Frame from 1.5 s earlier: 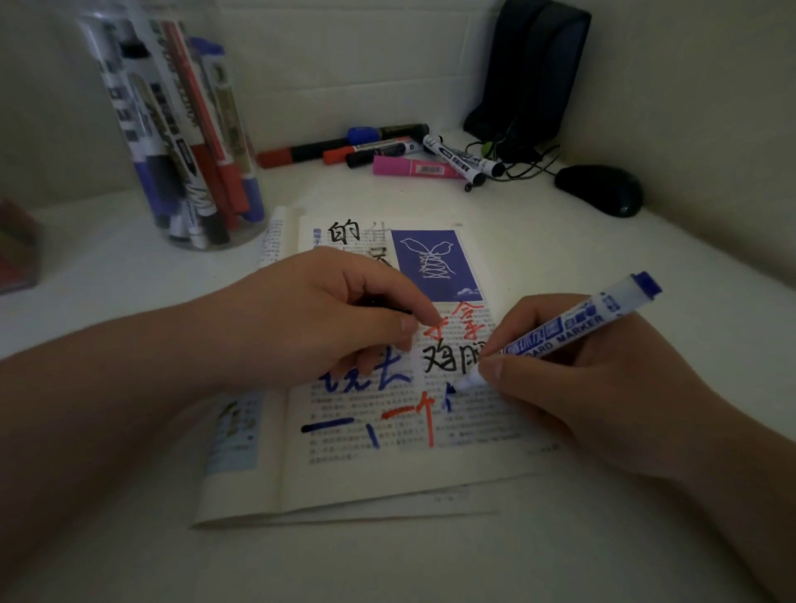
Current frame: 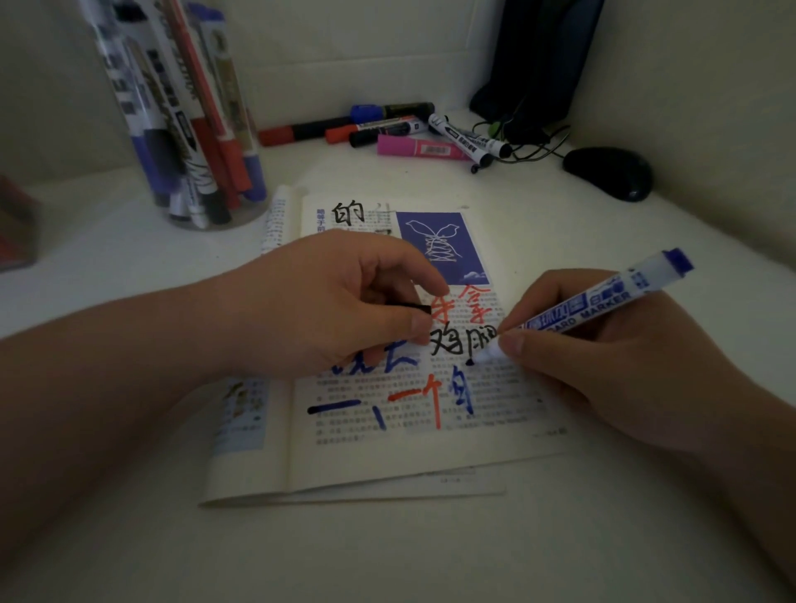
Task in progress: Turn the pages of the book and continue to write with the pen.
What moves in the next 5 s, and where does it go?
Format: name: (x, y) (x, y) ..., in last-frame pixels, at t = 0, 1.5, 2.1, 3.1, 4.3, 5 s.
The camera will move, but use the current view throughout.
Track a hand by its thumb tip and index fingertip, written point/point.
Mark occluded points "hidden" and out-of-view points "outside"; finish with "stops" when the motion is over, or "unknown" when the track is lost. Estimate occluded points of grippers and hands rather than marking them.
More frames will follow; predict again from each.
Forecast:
blue whiteboard marker: (582, 308) (553, 174) (490, 228) (439, 249) (171, 42) (171, 42)
dark cap of blue marker: (410, 308) (409, 273) hidden (351, 255) (216, 133) (216, 133)
pink double-ended highlighter: (425, 148) (425, 148) (425, 148) (425, 148) (425, 148) (420, 169)
large pink highlighter cap: (396, 145) (396, 145) (396, 145) (396, 145) (396, 145) (403, 168)
left hand: (434, 322)/(452, 298) (413, 300)/(421, 290) (417, 251)/(409, 266) (380, 155)/(320, 253) (317, 143)/(316, 211) (369, 182)/(330, 226)
right hand: (494, 339)/(511, 351) (475, 195)/(482, 203) (496, 173)/(449, 188) (458, 221)/(479, 235) outside (428, 163)/(423, 152)

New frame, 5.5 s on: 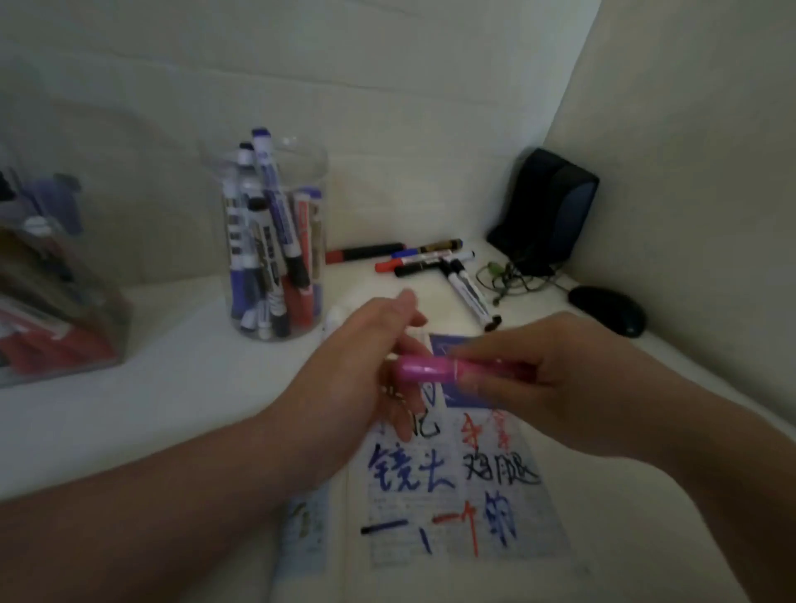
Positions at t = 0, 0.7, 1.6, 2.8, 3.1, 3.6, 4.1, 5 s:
pink double-ended highlighter: (466, 370) (516, 384) (519, 392) (647, 433) (630, 455) (626, 468) (632, 457) (575, 359)
large pink highlighter cap: (423, 369) (472, 399) (482, 416) (447, 426) (447, 434) (451, 427) (458, 436) (432, 377)
small pink highlighter cap: hidden (564, 376) (569, 378) (716, 409) (699, 437) (687, 439) (675, 413) (653, 352)
left hand: (423, 297)/(433, 333) (477, 401)/(494, 398) (504, 426)/(505, 430) (480, 437)/(496, 401) (482, 460)/(482, 418) (471, 425)/(481, 431) (485, 456)/(491, 407) (447, 362)/(463, 381)
right hand: (456, 376)/(430, 349) (506, 394)/(492, 385) (505, 375)/(503, 392) (599, 480)/(586, 460) (575, 479)/(560, 472) (568, 506)/(560, 511) (591, 500)/(585, 505) (536, 361)/(528, 365)

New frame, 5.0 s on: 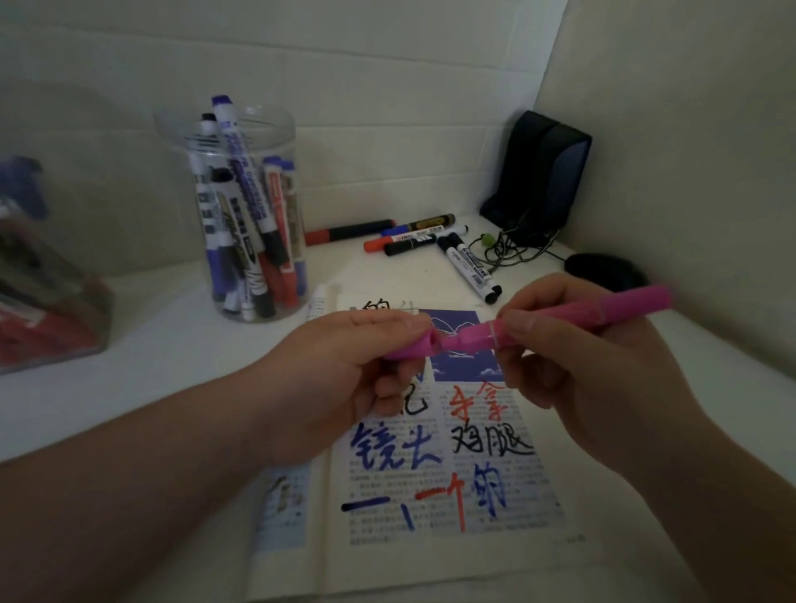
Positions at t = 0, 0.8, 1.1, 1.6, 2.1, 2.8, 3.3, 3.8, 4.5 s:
pink double-ended highlighter: (560, 318) (473, 371) (459, 384) (454, 425) (540, 356) (536, 373) (624, 381) (633, 425) (623, 448)
large pink highlighter cap: (413, 347) (398, 354) (398, 360) (458, 345) (596, 338) (601, 353) (672, 340) (692, 402) (676, 416)
small pink highlighter cap: (638, 302) (549, 384) (518, 410) (448, 525) (459, 381) (436, 405) (422, 386) (441, 396) hidden
left hand: (428, 331)/(446, 351) (428, 316)/(410, 359) (403, 292)/(389, 349) (413, 269)/(424, 322) (478, 390)/(491, 381) (507, 417)/(516, 395) (417, 404)/(468, 374) (463, 423)/(475, 403) (474, 418)/(483, 408)
right hand: (515, 321)/(509, 327) (486, 389)/(470, 362) (436, 394)/(429, 376) (434, 453)/(429, 460) (468, 378)/(476, 365) (503, 377)/(506, 380) (559, 444)/(559, 421) (537, 454)/(548, 453) (542, 499)/(541, 486)

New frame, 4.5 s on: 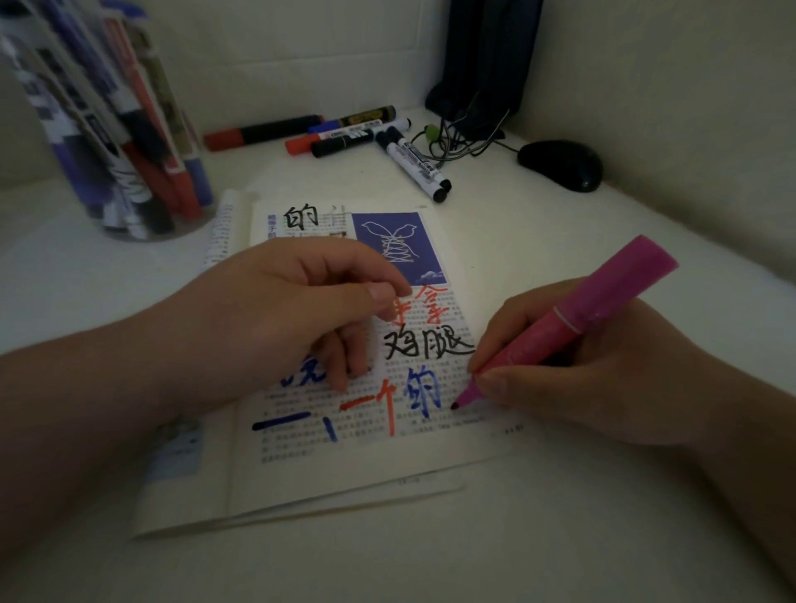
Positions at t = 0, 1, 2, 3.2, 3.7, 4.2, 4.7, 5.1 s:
pink double-ended highlighter: (562, 323) (581, 295) (474, 175) (335, 268) (367, 216) (725, 124) outside outside
large pink highlighter cap: (619, 280) (624, 241) (565, 154) (404, 308) (437, 217) outside outside hidden
small pink highlighter cap: hidden (380, 311) (367, 231) hidden (293, 223) (572, 295) outside hidden
left hand: (400, 312)/(413, 302) (398, 331)/(408, 298) (366, 242)/(376, 254) (267, 139)/(294, 227) (291, 157)/(312, 179) (517, 188)/(509, 230) outside outside
right hand: (477, 388)/(477, 375) (520, 360)/(525, 357) (400, 216)/(408, 209) (345, 249)/(357, 287) (393, 236)/(395, 213) (620, 83)/(612, 149) outside outside

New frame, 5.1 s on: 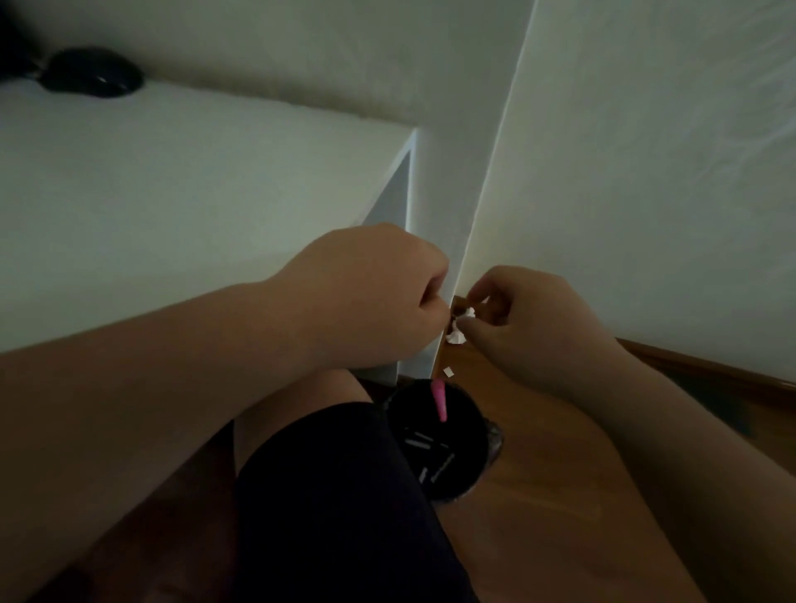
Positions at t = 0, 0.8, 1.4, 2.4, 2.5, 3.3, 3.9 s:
left hand: (438, 285)/(418, 303) outside outside outside outside outside outside
right hand: (457, 315)/(464, 299) outside outside outside outside outside outside

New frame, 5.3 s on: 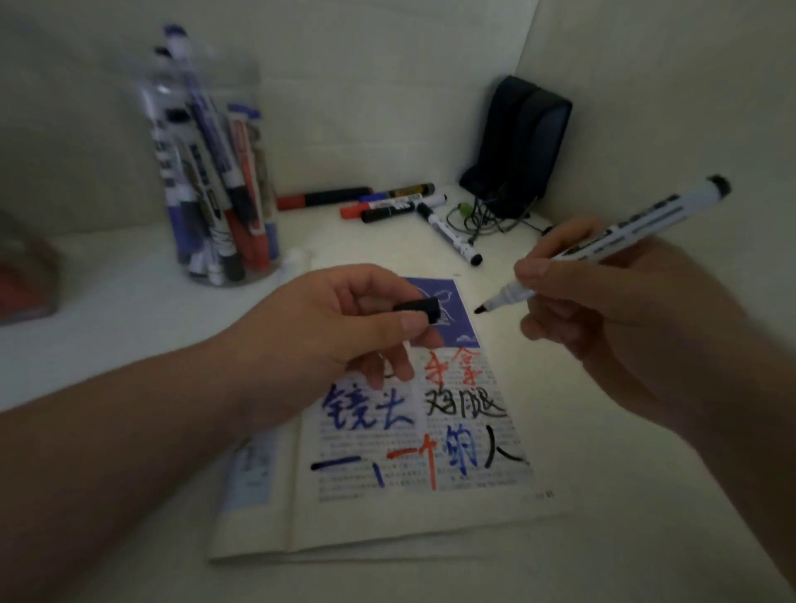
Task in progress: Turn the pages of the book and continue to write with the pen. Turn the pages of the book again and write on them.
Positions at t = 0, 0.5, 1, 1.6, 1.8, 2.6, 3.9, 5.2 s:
white marker with black ends: (603, 245) (566, 255) (514, 277) (428, 213) outside (226, 103) (235, 121) (235, 121)
black marker cap: (418, 311) (406, 288) (398, 294) (330, 247) (231, 72) (234, 192) (230, 203) (230, 203)
open book: (379, 408) (379, 408) (379, 408) (379, 408) (379, 408) (379, 408) (421, 403) (318, 437)
left hand: (422, 334)/(425, 320) (398, 292)/(427, 284) (403, 310)/(427, 291) (365, 278)/(349, 242) (364, 297)/(363, 281) (381, 315)/(350, 294) (381, 261)/(363, 233) (339, 316)/(317, 281)
right hand: (520, 268)/(537, 271) (507, 256)/(507, 262) (465, 274)/(453, 289) (428, 197)/(407, 227) outside outside (463, 238)/(424, 282) (332, 399)/(317, 379)

